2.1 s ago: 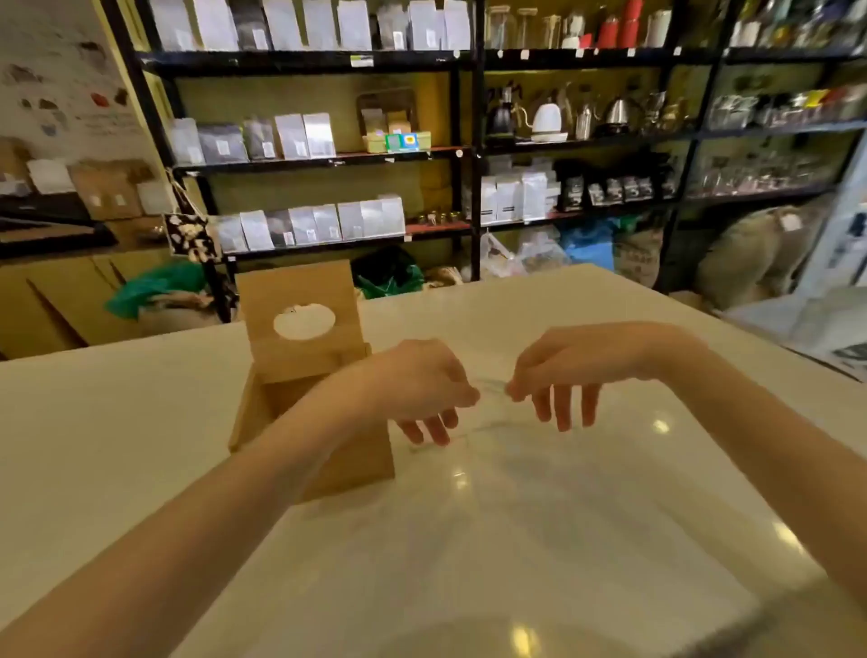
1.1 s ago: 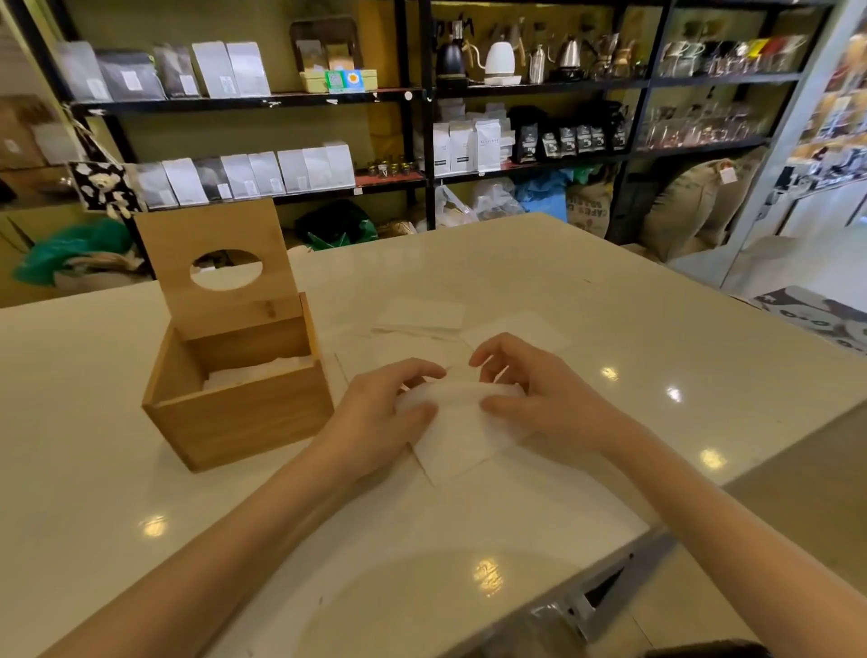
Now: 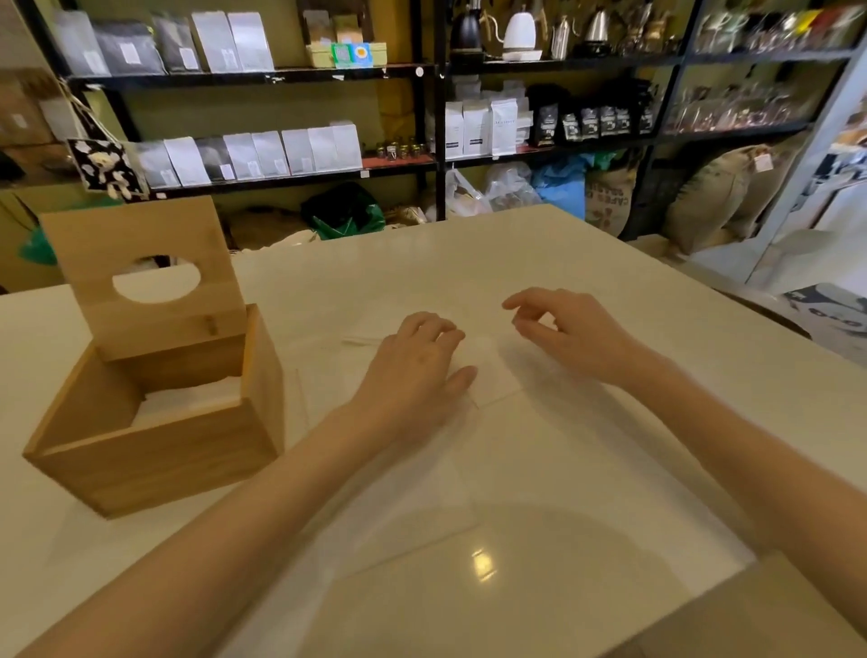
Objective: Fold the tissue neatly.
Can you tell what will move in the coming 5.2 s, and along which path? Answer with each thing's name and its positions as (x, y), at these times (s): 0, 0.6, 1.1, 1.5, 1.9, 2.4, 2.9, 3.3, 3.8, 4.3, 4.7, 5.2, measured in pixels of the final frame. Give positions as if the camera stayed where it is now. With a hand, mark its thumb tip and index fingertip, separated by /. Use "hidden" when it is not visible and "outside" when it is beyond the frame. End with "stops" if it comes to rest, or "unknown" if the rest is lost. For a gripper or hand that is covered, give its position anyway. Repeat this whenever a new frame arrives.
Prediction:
white paper tissue: (488, 366) (502, 364) (460, 352) (390, 484) (386, 507) (390, 511) (395, 514) (395, 514) (395, 514) (395, 514) (395, 514) hidden
white paper tissue: (332, 384) (332, 384) (332, 384) (332, 384) (332, 384) (332, 384) (353, 392) (358, 379) (341, 338) (352, 367) (380, 473) (392, 494)
left hand: (473, 359)/(464, 325) (475, 343)/(476, 337) (420, 311)/(424, 306) (334, 431)/(340, 426) (332, 451)/(340, 451) (351, 448)/(365, 435) (358, 370)/(356, 334) (351, 388)/(336, 365) (334, 324)/(335, 314) (310, 398)/(334, 324) (331, 521)/(339, 464) (339, 525)/(324, 429)
right hand: (518, 318)/(499, 306) (525, 332)/(513, 331) (487, 319)/(479, 305) (426, 432)/(422, 437) (426, 459)/(437, 462) (416, 452)/(407, 445) (388, 395)/(368, 365) (395, 391)/(391, 402) (382, 352)/(366, 345) (416, 391)/(390, 366) (427, 455)/(434, 440) (431, 476)/(413, 420)

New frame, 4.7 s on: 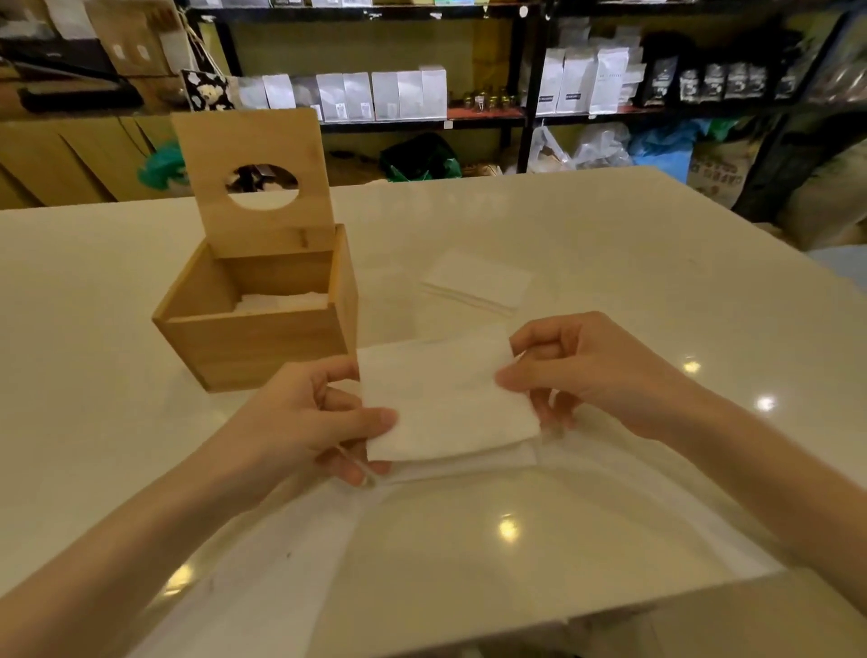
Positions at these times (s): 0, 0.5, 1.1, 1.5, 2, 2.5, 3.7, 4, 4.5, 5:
white paper tissue: (444, 396) (450, 421) (443, 434) (443, 434) (443, 434) (443, 434) hidden hidden hidden hidden
white paper tissue: (477, 281) (477, 281) (477, 281) (477, 281) (498, 275) (511, 203) (440, 433) (441, 429) (439, 431) (366, 419)
left hand: (400, 423)/(411, 377) (404, 432)/(398, 347) (480, 297)/(488, 286) (475, 256)/(480, 237) (463, 272)/(461, 263) (469, 203)/(471, 201) (399, 408)/(387, 382) (405, 405)/(426, 365) (422, 402)/(437, 338) (378, 384)/(392, 377)
right hand: (495, 385)/(505, 372) (494, 407)/(483, 352) (514, 313)/(503, 315) (520, 254)/(513, 247) (522, 274)/(515, 271) (538, 218)/(529, 210) (482, 377)/(477, 354) (490, 384)/(464, 349) (482, 402)/(471, 379) (455, 383)/(442, 371)

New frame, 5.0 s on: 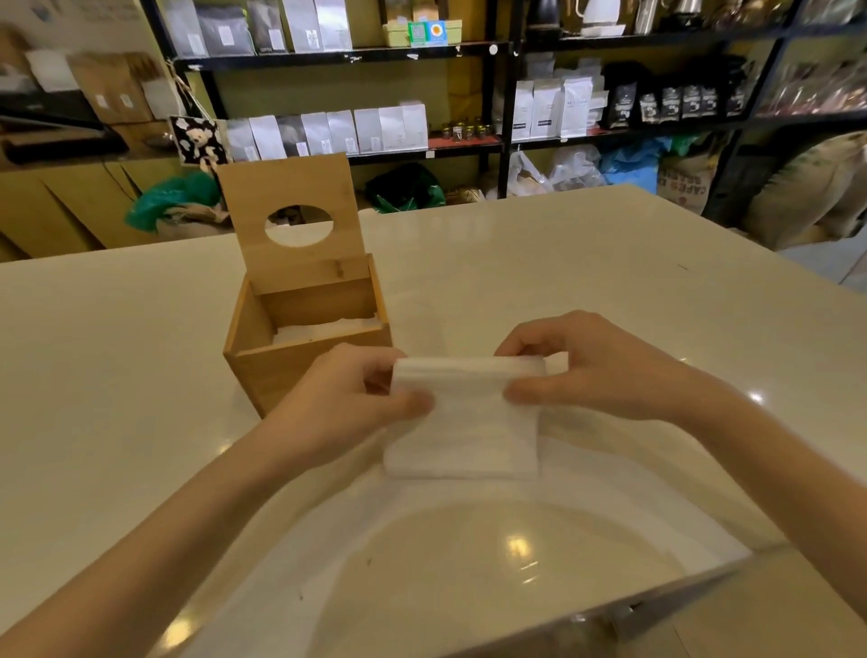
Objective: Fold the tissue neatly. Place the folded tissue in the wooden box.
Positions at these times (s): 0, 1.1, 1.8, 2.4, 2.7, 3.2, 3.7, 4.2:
white paper tissue: (465, 417) (323, 323) (332, 343) (330, 342) (328, 340) (329, 330) (315, 334) (296, 336)
wooden tissue box: (306, 315) (306, 315) (306, 315) (331, 326) (329, 328) (326, 322) stops
left hand: (436, 395)/(447, 387) (280, 301)/(270, 306) (270, 313)/(269, 319) (268, 311)/(279, 329) (261, 322)/(274, 319) (307, 305)/(275, 363) (291, 315)/(272, 353) (259, 312)/(196, 205)
right hand: (504, 389)/(490, 379) (344, 273)/(348, 274) (355, 288)/(357, 292) (364, 294)/(355, 320) (377, 297)/(381, 317) (344, 282)/(375, 332) (333, 300)/(353, 341) (324, 299)/(321, 179)

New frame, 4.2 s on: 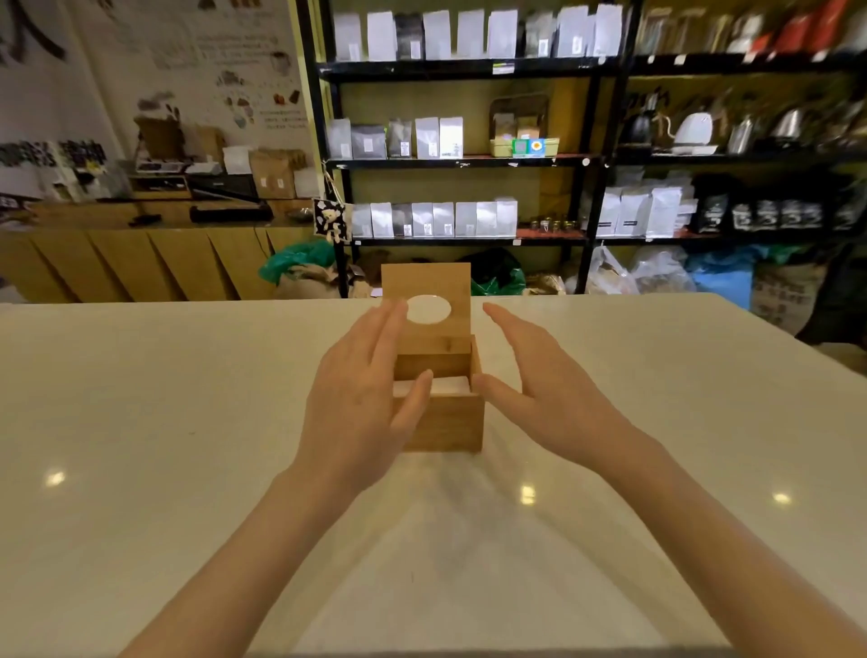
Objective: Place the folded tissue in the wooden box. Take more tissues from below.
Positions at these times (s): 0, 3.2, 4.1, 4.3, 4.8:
stack of white tissues: hidden (458, 654) outside outside (431, 592)
stack of white tissues: hidden (507, 628) outside outside (626, 517)
left hand: (431, 368)/(401, 299) (446, 639)/(439, 596) outside outside (449, 550)/(462, 527)
right hand: (469, 365)/(477, 291) (524, 615)/(517, 597) outside outside (625, 479)/(603, 468)

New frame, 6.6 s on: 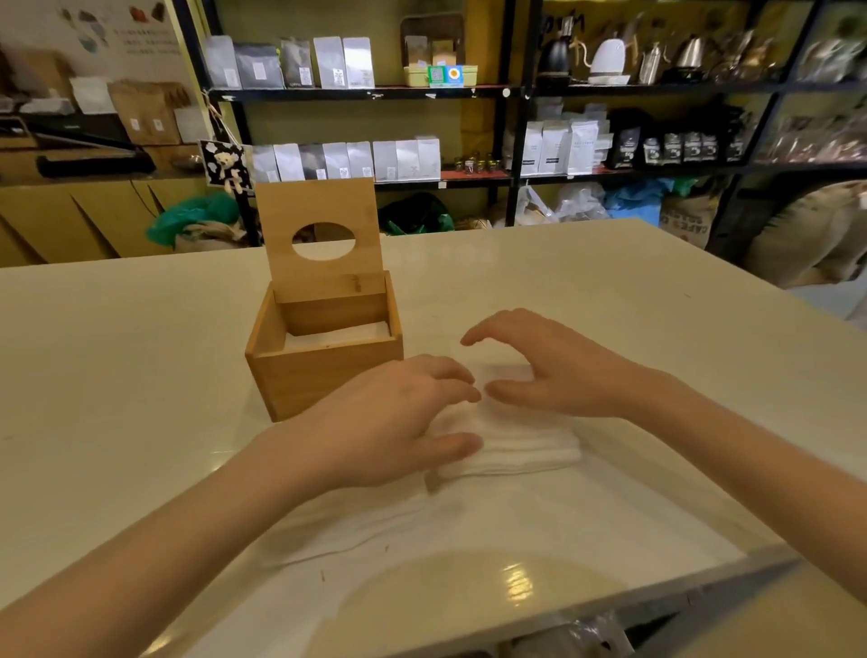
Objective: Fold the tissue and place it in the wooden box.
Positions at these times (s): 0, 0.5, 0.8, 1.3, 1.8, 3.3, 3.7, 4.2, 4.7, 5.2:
stack of white tissues: (345, 518) (345, 518) (345, 518) (345, 518) (345, 518) (345, 518) (345, 518) (345, 518) (349, 549) (356, 562)
stack of white tissues: (508, 431) (504, 429) (497, 433) (498, 402) (482, 429) (326, 434) (339, 468) (329, 463) (337, 467) (339, 479)
left hand: (498, 436)/(511, 383) (490, 458)/(496, 415) (520, 464)/(507, 403) (463, 405)/(474, 408) (474, 431)/(488, 421) (273, 448)/(306, 399) (274, 511)/(338, 446) (274, 443)/(310, 425) (320, 481)/(307, 412) (303, 482)/(308, 462)
right hand: (483, 385)/(458, 341) (547, 468)/(522, 443) (543, 442)/(527, 443) (509, 418)/(481, 382) (509, 437)/(490, 401) (373, 390)/(338, 376) (392, 436)/(356, 436) (392, 397)/(366, 399) (366, 458)/(372, 401) (359, 472)/(384, 441)

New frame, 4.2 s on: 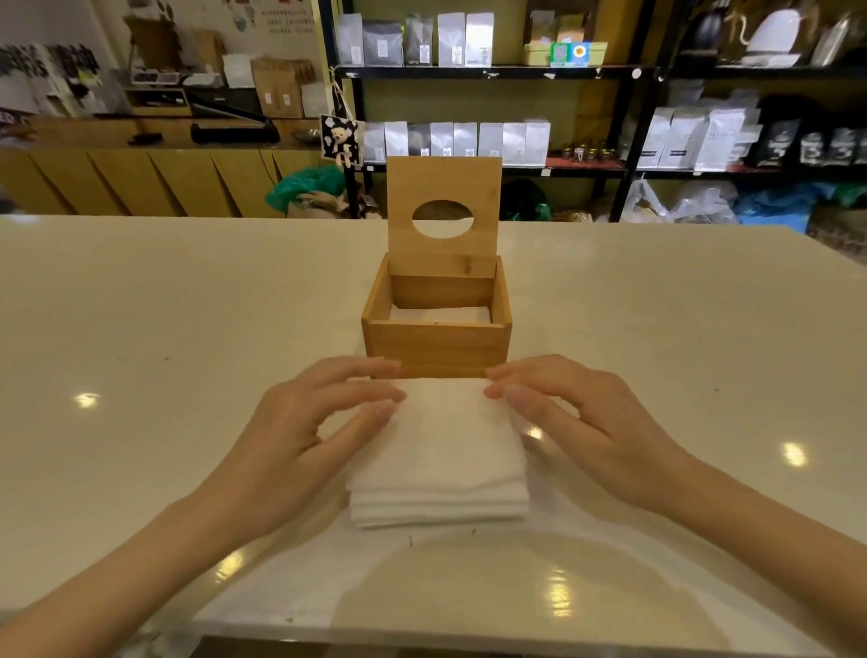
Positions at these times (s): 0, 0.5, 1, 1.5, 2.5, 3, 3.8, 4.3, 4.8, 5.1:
stack of white tissues: (439, 514) (439, 526) (444, 542) (438, 503) (445, 328) hidden hidden hidden hidden hidden
stack of white tissues: (440, 441) (439, 446) (439, 459) (442, 409) (446, 272) (440, 308) (440, 303) (442, 313) stops
left hand: (394, 411)/(423, 400) (426, 455)/(414, 386) (408, 452)/(406, 432) (421, 421)/(421, 379) (415, 257)/(399, 260) (419, 303)/(396, 306) (419, 280)/(405, 283) (423, 327)/(421, 297) (420, 317)/(404, 304) (391, 326)/(396, 300)
right hand: (506, 388)/(474, 384) (464, 441)/(472, 386) (457, 454)/(479, 428) (477, 416)/(466, 366) (471, 259)/(483, 267) (465, 294)/(484, 301) (464, 277)/(464, 276) (464, 331)/(455, 287) (466, 319)/(466, 287) (480, 331)/(483, 306)

